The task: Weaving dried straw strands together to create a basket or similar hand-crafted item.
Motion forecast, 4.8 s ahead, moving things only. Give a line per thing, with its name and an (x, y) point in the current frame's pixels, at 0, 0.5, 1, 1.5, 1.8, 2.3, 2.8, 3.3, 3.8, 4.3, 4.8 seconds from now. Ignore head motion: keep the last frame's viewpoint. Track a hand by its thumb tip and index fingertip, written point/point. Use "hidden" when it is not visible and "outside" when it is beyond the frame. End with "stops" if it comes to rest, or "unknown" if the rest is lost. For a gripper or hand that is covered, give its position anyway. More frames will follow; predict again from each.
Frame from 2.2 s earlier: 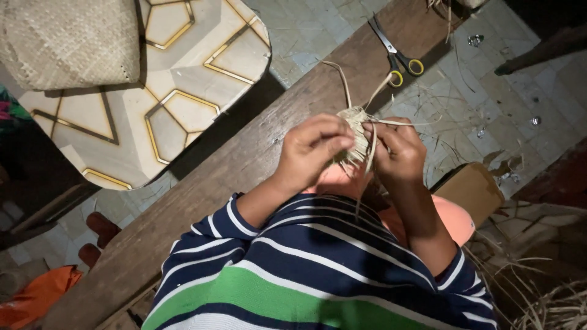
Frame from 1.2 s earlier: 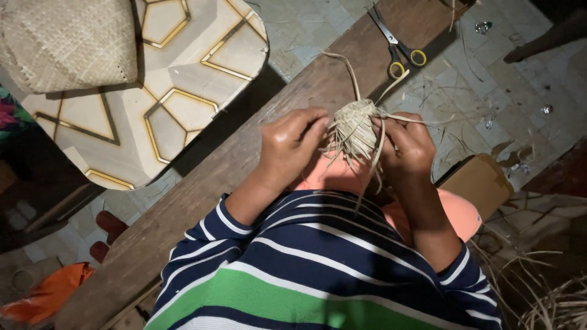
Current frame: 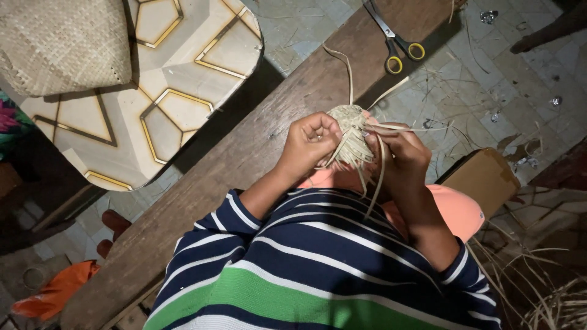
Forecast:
left hand: (337, 137)/(337, 134) (338, 138)/(338, 132) (336, 123)/(341, 119) (337, 130)/(343, 125) (333, 128)/(339, 123) (344, 131)/(348, 121) (339, 127)/(344, 121) (345, 128)/(347, 122) (350, 136)/(352, 128) (347, 137)/(352, 129) (352, 146)/(352, 135)
right hand: (365, 135)/(369, 137) (360, 142)/(364, 136) (366, 139)/(359, 134) (371, 147)/(371, 133) (430, 127)/(421, 120) (432, 133)/(422, 125) (419, 144)/(413, 135) (380, 142)/(379, 133) (366, 149)/(369, 129) (364, 139)/(362, 133) (367, 124)/(364, 122)

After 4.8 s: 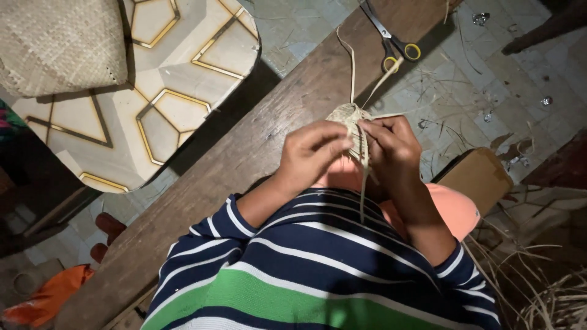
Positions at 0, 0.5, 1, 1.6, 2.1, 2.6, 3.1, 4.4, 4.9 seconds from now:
small woven straw basket with loose strands: (349, 127) (349, 126) (348, 131) (347, 137) (348, 136) (351, 132) (356, 137) stops
left hand: (352, 147)/(352, 136) (342, 136)/(347, 132) (339, 146)/(343, 144) (338, 149)/(338, 149) (338, 150)/(340, 150) (341, 147)/(344, 145) (345, 132)/(338, 127) (344, 144)/(348, 143) (352, 148)/(352, 137)
right hand: (366, 125)/(364, 123) (365, 129)/(364, 125) (362, 143)/(362, 140) (364, 149)/(358, 144) (359, 153)/(360, 149) (367, 155)/(360, 146) (367, 157)/(362, 145) (420, 140)/(404, 131) (412, 135)/(399, 137)

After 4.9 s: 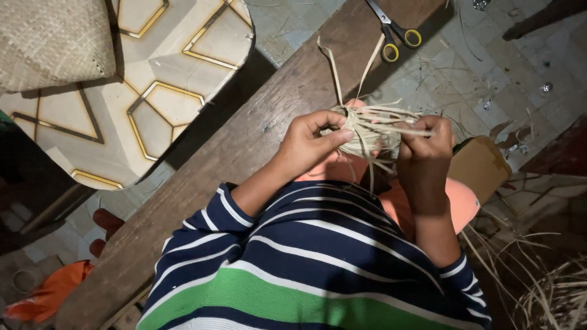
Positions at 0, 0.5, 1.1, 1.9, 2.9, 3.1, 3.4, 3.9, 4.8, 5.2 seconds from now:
small woven straw basket with loose strands: (358, 128) (355, 127) (351, 119) (357, 138) (360, 125) (359, 127) (357, 124) (364, 131) (359, 126) (353, 129)
left hand: (350, 141)/(349, 129) (340, 127)/(342, 124) (329, 120)/(337, 118) (344, 128)/(351, 125) (355, 144)/(349, 130) (353, 124)/(347, 128) (349, 107)/(350, 118) (364, 115)/(367, 128) (347, 119)/(354, 120) (339, 124)/(355, 121)
right hand: (411, 126)/(398, 129) (411, 125)/(399, 122) (484, 136)/(490, 127) (371, 124)/(366, 122) (396, 123)/(382, 113) (377, 151)/(380, 117) (484, 115)/(487, 102) (376, 140)/(369, 131) (369, 133)/(368, 123) (361, 129)/(364, 118)

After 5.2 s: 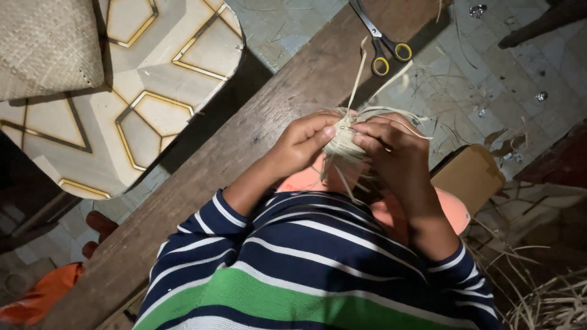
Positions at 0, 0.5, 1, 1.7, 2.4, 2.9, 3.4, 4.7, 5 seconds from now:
small woven straw basket with loose strands: (345, 136) (340, 127) (329, 123) (320, 125) (315, 124) (315, 123) (318, 125) (323, 129) (323, 129)
left hand: (331, 131)/(347, 128) (336, 135)/(345, 128) (304, 112)/(298, 91) (307, 125)/(308, 120) (312, 140)/(295, 113) (305, 128)/(303, 124) (307, 127)/(307, 123) (313, 126)/(313, 121) (314, 126)/(313, 122)
right hand: (352, 136)/(355, 126) (348, 122)/(348, 113) (347, 116)/(346, 108) (335, 124)/(329, 114) (334, 124)/(326, 113) (332, 125)/(325, 115) (332, 126)/(326, 116) (335, 128)/(331, 118) (336, 128)/(332, 117)

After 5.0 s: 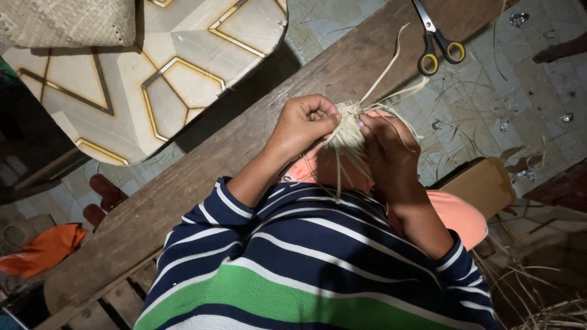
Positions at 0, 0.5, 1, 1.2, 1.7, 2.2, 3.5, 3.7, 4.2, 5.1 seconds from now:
small woven straw basket with loose strands: (347, 126) (346, 127) (346, 130) (346, 132) (348, 128) (351, 118) (376, 119) (372, 123) (388, 112) (390, 110)
small lilac weaving tool: hidden hidden hidden hidden hidden hidden (453, 141) (462, 149) hidden hidden
left hand: (337, 121)/(337, 116) (338, 124)/(339, 119) (339, 127)/(339, 118) (339, 125)/(337, 113) (337, 115)/(344, 111) (332, 108)/(339, 99) (356, 121)/(364, 104) (352, 118)/(356, 104) (366, 117)/(372, 88) (375, 125)/(376, 89)
right hand: (361, 126)/(360, 114) (361, 133)/(355, 119) (356, 137)/(353, 124) (357, 137)/(352, 123) (364, 130)/(359, 120) (414, 117)/(420, 111) (422, 136)/(450, 111) (426, 137)/(442, 115) (442, 161)/(439, 149) (389, 130)/(393, 120)

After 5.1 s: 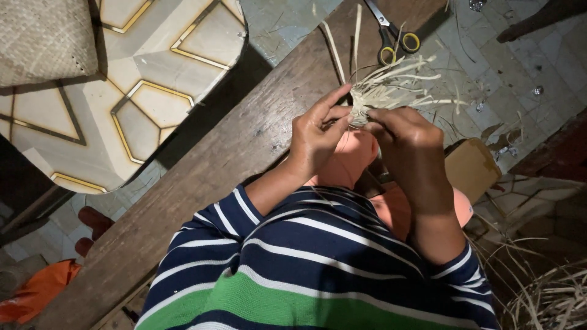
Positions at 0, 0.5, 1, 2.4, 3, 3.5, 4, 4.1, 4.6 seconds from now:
small woven straw basket with loose strands: (363, 104) (366, 108) (364, 107) (362, 116) (356, 126) (353, 131) stops
small lilac weaving tool: hidden hidden (383, 136) (384, 134) (391, 135) (385, 134) (396, 132) (397, 135) (401, 142)
left hand: (351, 120)/(348, 85) (353, 124)/(357, 99) (356, 126)/(354, 98) (354, 126)/(357, 100) (344, 120)/(348, 103) (350, 133)/(350, 101) (348, 133)/(348, 108) (348, 131)/(347, 108) (342, 125)/(340, 108)
right hand: (365, 123)/(368, 113) (364, 128)/(365, 120) (364, 115)/(371, 112) (372, 121)/(367, 122) (376, 125)/(372, 116) (369, 121)/(375, 127) (378, 139)/(383, 142) (379, 142)/(382, 145) (383, 148)/(386, 152)

